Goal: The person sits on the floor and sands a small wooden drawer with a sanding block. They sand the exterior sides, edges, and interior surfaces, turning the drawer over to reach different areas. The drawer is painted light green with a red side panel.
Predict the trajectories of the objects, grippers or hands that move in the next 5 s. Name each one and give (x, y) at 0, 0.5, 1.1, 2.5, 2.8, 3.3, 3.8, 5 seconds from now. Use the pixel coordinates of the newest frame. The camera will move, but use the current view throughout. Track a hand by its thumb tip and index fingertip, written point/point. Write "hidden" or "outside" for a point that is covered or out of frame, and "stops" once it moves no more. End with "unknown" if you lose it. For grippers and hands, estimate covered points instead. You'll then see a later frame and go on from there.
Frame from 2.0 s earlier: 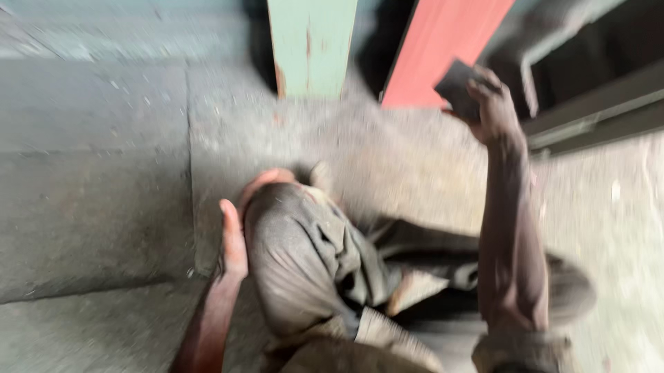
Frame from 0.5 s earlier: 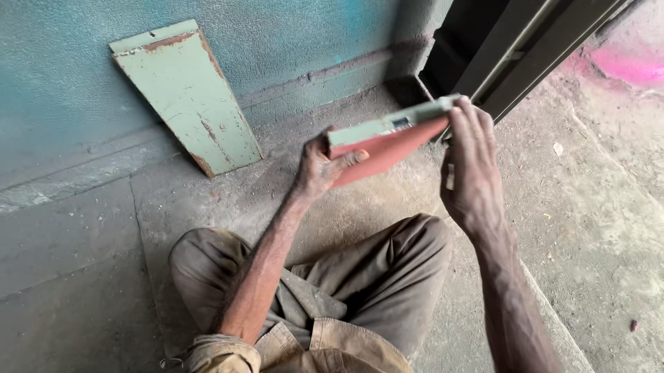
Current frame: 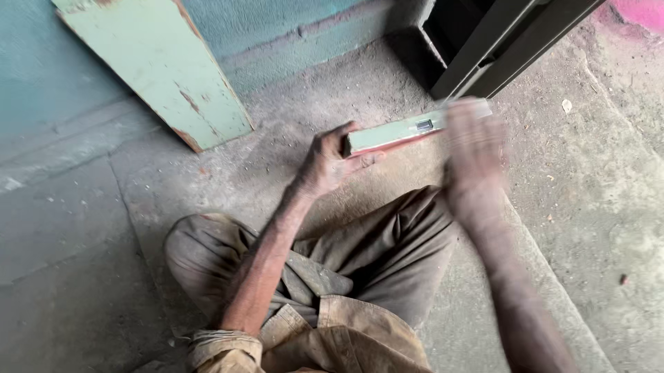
red panel with light green edges: (410, 133) (404, 149) (431, 138) (409, 130) (399, 137) (407, 140) (418, 137) (414, 121)
dark gray sandpaper piece: (467, 108) (476, 161) (544, 150) (361, 196) (349, 206) (438, 120) (377, 214) hidden
left hand: (381, 159)/(380, 142) (405, 169)/(403, 144) (391, 164)/(383, 146) (369, 156)/(367, 134) (365, 157)/(361, 135) (376, 164)/(372, 146) (373, 162)/(367, 145) (363, 150)/(363, 131)
right hand: (440, 159)/(427, 109) (444, 171)/(440, 128) (511, 169)/(553, 139) (383, 169)/(373, 135) (361, 173)/(352, 142) (413, 158)/(408, 125) (417, 170)/(403, 134) (383, 157)/(379, 127)

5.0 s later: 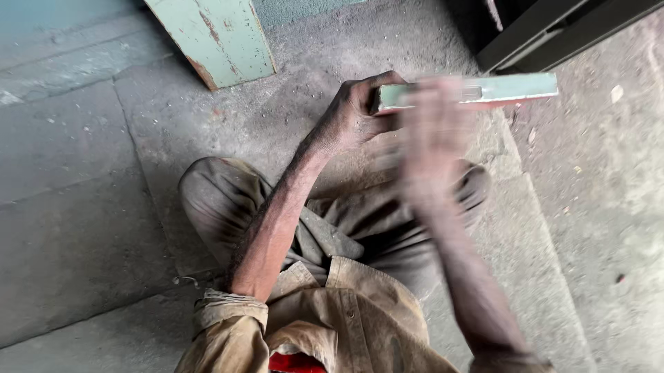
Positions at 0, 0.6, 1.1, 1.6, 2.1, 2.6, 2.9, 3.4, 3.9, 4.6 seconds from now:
red panel with light green edges: (472, 93) (455, 95) (467, 96) (459, 101) (448, 96) (441, 116) (457, 110) (442, 100) (444, 118) (406, 113)
dark gray sandpaper piece: hidden hidden (369, 172) (528, 74) (507, 95) (536, 106) (515, 153) (493, 201) (522, 116) hidden
left hand: (403, 119)/(406, 95) (416, 104)/(417, 95) (415, 120)/(414, 100) (416, 120)/(414, 104) (414, 123)/(417, 96) (414, 131)/(416, 105) (434, 117)/(440, 63) (482, 76)/(468, 35) (384, 114)/(374, 89) (300, 104)/(317, 116)
right hand: (424, 130)/(432, 97) (438, 120)/(462, 86) (402, 146)/(403, 107) (470, 127)/(474, 73) (462, 109)/(457, 66) (468, 118)/(489, 81) (524, 213)/(532, 184) (481, 222)/(496, 189) (509, 145)/(539, 108) (442, 116)/(440, 87)

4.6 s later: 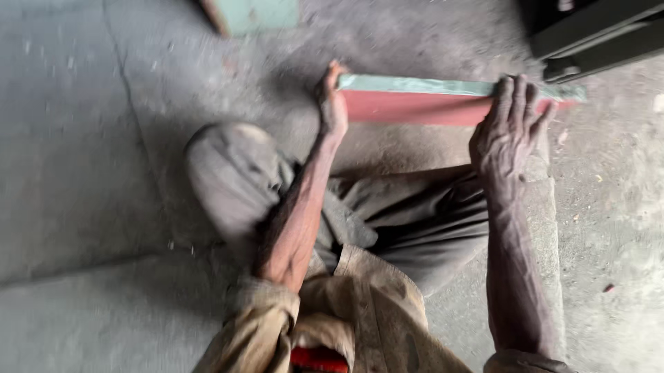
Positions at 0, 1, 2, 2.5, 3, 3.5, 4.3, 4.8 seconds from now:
red panel with light green edges: (446, 100) (449, 96) (469, 99) (450, 95) (447, 112) (480, 106) (461, 90) (481, 92)
dark gray sandpaper piece: hidden (345, 75) hidden hidden hidden (372, 71) (467, 86) (514, 94)
left hand: (327, 67)/(342, 82) (345, 68)/(362, 79) (340, 60)/(359, 73) (325, 50)/(342, 66) (331, 88)/(346, 82) (307, 84)/(327, 90) (451, 68)/(440, 65) (469, 95)/(455, 71)
right hand: (488, 115)/(497, 81) (384, 116)/(367, 84) (465, 114)/(462, 70) (514, 121)/(531, 90) (433, 121)/(424, 80) (379, 113)/(364, 78) (495, 115)/(511, 86) (496, 103)/(528, 96)

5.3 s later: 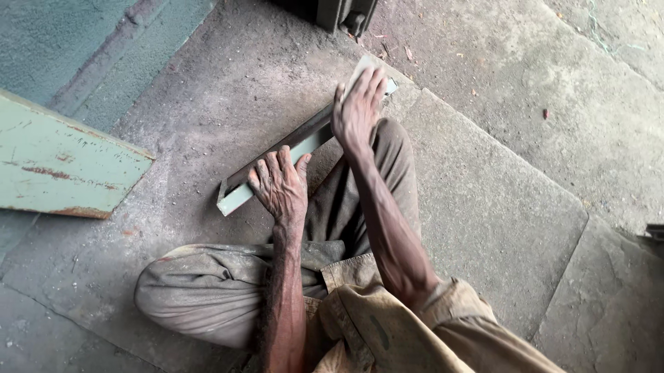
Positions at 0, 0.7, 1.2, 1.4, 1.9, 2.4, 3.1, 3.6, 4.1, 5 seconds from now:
red panel with light green edges: (309, 138) (305, 149) (302, 138) (302, 135) (298, 139) (300, 138) (305, 141) (302, 139) (290, 142) (285, 149)
dark gray sandpaper piece: (361, 73) (355, 87) (395, 66) (375, 44) (387, 54) (387, 26) (370, 76) (367, 63) (363, 47) (360, 55)
left hand: (307, 153)/(282, 147) (301, 152)/(278, 145) (288, 148)/(268, 147) (290, 152)/(270, 148) (283, 142)/(263, 142) (283, 141)/(264, 144) (288, 141)/(269, 141) (284, 142)/(265, 144) (286, 153)/(263, 148) (278, 160)/(257, 157)
right hand: (343, 87)/(372, 71) (334, 95)/(363, 73) (406, 96)/(396, 62) (384, 79)/(380, 47) (391, 74)/(374, 46) (410, 62)/(392, 28) (373, 89)/(375, 60) (398, 76)/(387, 42) (391, 69)/(363, 61) (394, 69)/(357, 71)

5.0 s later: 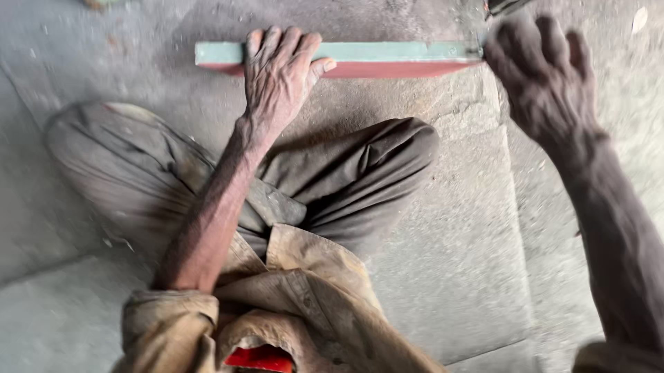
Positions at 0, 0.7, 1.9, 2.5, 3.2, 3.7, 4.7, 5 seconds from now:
red panel with light green edges: (348, 59) (358, 44) (348, 68) (356, 71) (369, 59) (410, 57) (352, 57) (351, 48)
dark gray sandpaper piece: (503, 26) (511, 49) (209, 71) (323, 53) (459, 31) (512, 143) (538, 54) (525, 61)
left hand: (332, 64)/(312, 41) (340, 54)/(320, 31) (201, 47)/(245, 49) (223, 40)/(258, 48) (288, 22)/(269, 3) (421, 64)/(409, 33) (447, 54)/(437, 18) (444, 51)/(433, 21)
right hand: (516, 71)/(485, 39) (510, 77)/(508, 48) (277, 106)/(220, 71) (323, 79)/(313, 41) (421, 87)/(428, 52) (510, 122)/(534, 90) (516, 74)/(538, 22) (493, 91)/(522, 52)

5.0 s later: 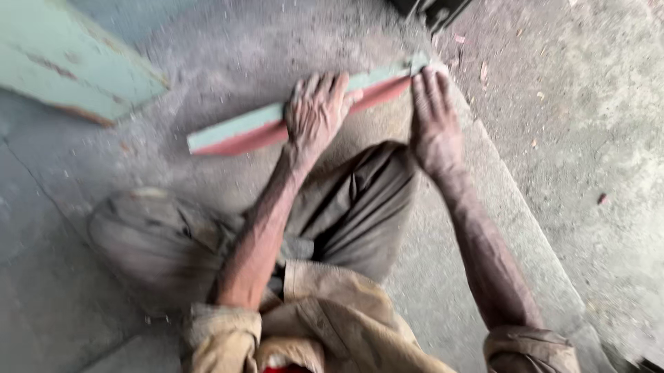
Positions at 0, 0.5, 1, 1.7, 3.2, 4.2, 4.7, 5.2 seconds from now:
red panel with light green edges: (285, 121) (285, 135) (292, 128) (290, 126) (327, 178) (374, 179) (328, 190) (332, 200)
dark gray sandpaper piece: (436, 70) (419, 49) (386, 50) (536, 70) (357, 149) (310, 161) (443, 131) (348, 191)
left hand: (359, 92)/(341, 75) (346, 104)/(343, 84) (352, 99)/(347, 78) (359, 99)/(344, 82) (283, 182)/(314, 152) (292, 184)/(306, 147) (263, 190)/(293, 168) (274, 191)/(302, 177)
right hand: (425, 103)/(427, 65) (399, 59)/(432, 44) (390, 89)/(412, 70) (519, 59)/(530, 53) (363, 175)/(377, 138) (355, 200)/(340, 186) (402, 178)/(399, 139) (339, 221)/(348, 204)

